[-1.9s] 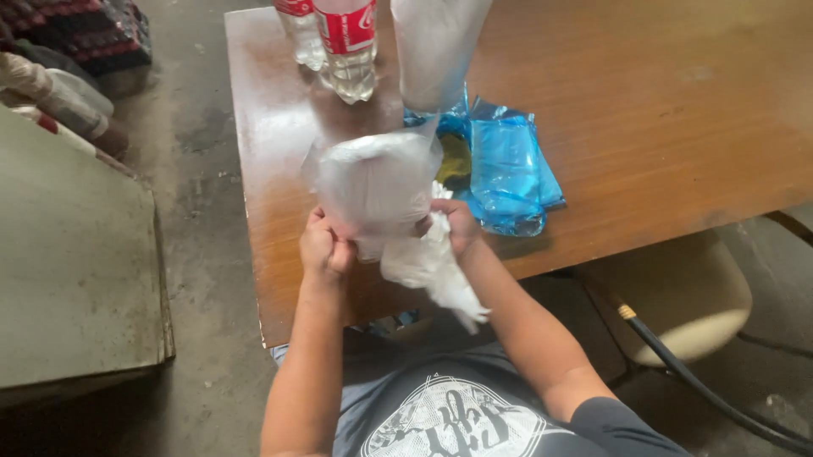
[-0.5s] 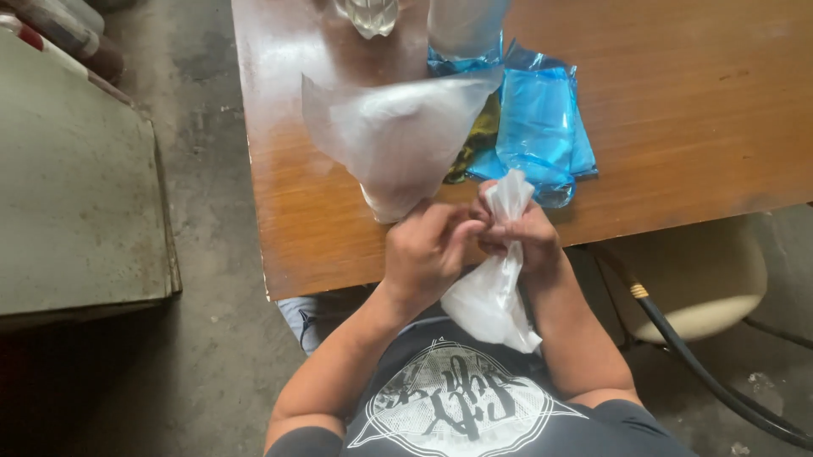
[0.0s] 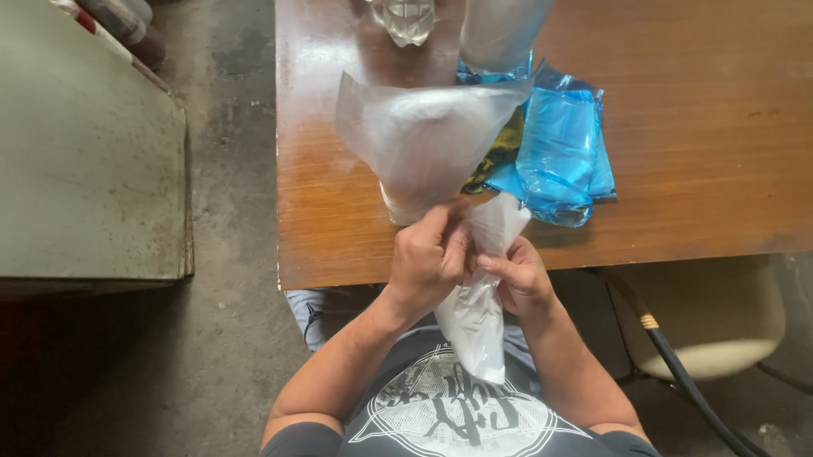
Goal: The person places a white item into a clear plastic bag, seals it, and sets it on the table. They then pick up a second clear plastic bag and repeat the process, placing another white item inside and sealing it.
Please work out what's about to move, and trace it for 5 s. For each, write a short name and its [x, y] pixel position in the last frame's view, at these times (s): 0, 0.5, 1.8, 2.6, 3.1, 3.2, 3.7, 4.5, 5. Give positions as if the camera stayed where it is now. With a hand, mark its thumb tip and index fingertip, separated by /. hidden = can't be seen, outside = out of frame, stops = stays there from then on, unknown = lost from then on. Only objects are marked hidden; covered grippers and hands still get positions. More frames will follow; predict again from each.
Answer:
bunch of white plastic bags: [480, 289] [479, 281] [470, 258] [457, 282] [469, 290] [480, 277] [511, 211] [485, 226] [513, 217]
translucent plastic bag: hidden hidden hidden [415, 309] [418, 307] [421, 290] [434, 161] [426, 148] [428, 144]
left hand: [474, 230]/[470, 213] [444, 232]/[454, 209] [427, 212]/[432, 210] [408, 208]/[418, 214] [379, 206]/[385, 207] [358, 196]/[365, 197] [361, 103]/[357, 90] [377, 156]/[379, 147] [353, 176]/[352, 174]
right hand: [475, 265]/[474, 253] [475, 251]/[473, 248] [503, 221]/[502, 191] [480, 252]/[463, 225] [523, 260]/[492, 235] [547, 252]/[520, 230] [499, 119]/[492, 131] [475, 183]/[457, 170] [524, 172]/[535, 161]

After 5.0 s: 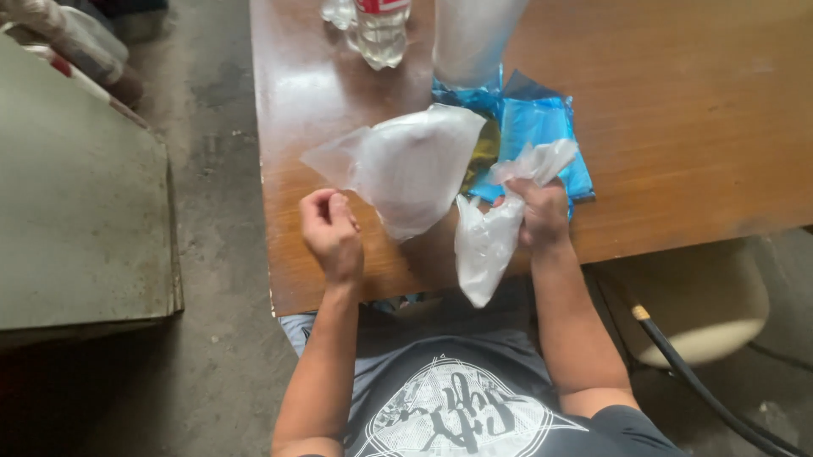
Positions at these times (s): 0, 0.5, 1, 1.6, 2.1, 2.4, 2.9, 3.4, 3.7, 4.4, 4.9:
bunch of white plastic bags: [498, 222] [496, 257] [505, 256] [485, 285] [488, 283] [491, 276] [490, 294] [521, 294] [507, 211] [426, 283] [466, 215]
translucent plastic bag: hidden hidden hidden hidden hidden hidden [484, 304] [471, 281] [429, 148] [410, 166] [408, 161]
left hand: [339, 195]/[338, 193] [471, 213]/[478, 204] [461, 233]/[458, 221] [459, 243]/[468, 243] [416, 238]/[435, 239] [456, 266]/[446, 232] [441, 232]/[447, 229] [370, 214]/[368, 206] [340, 107]/[329, 94] [365, 194]/[363, 182] [365, 180]/[367, 176]
right hand: [504, 178]/[514, 167] [502, 226]/[511, 210] [528, 230]/[544, 234] [497, 267]/[489, 254] [513, 269]/[528, 273] [499, 260]/[525, 270] [500, 281]/[498, 270] [558, 245]/[553, 222] [507, 104]/[491, 100] [446, 222]/[424, 226] [453, 144]/[437, 153]

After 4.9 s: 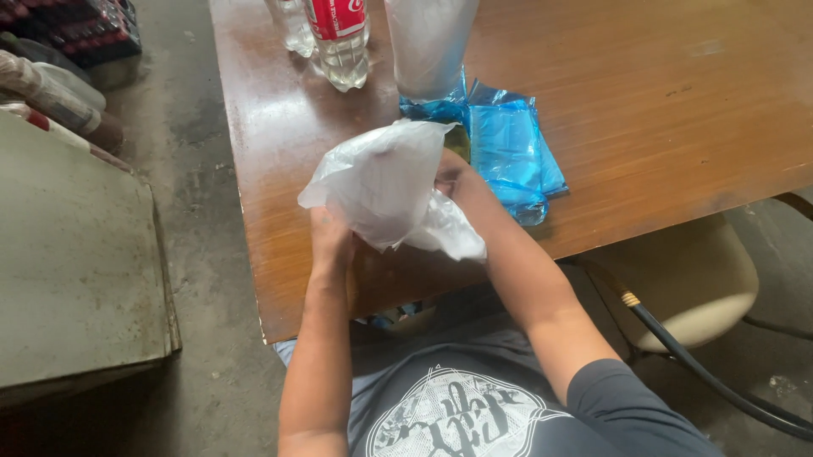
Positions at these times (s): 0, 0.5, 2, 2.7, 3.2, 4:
bunch of white plastic bags: [445, 226] [503, 274] [500, 286] [500, 287] [498, 266] [495, 267]
left hand: [342, 203]/[343, 198] [391, 267]/[408, 260] [490, 226]/[484, 228] [498, 242]/[479, 238] [476, 243]/[455, 229] [485, 278]/[462, 232]
right hand: [423, 159]/[410, 169] [496, 212]/[501, 208] [495, 277]/[488, 242] [495, 273]/[491, 248] [511, 230]/[511, 212] [535, 226]/[529, 234]

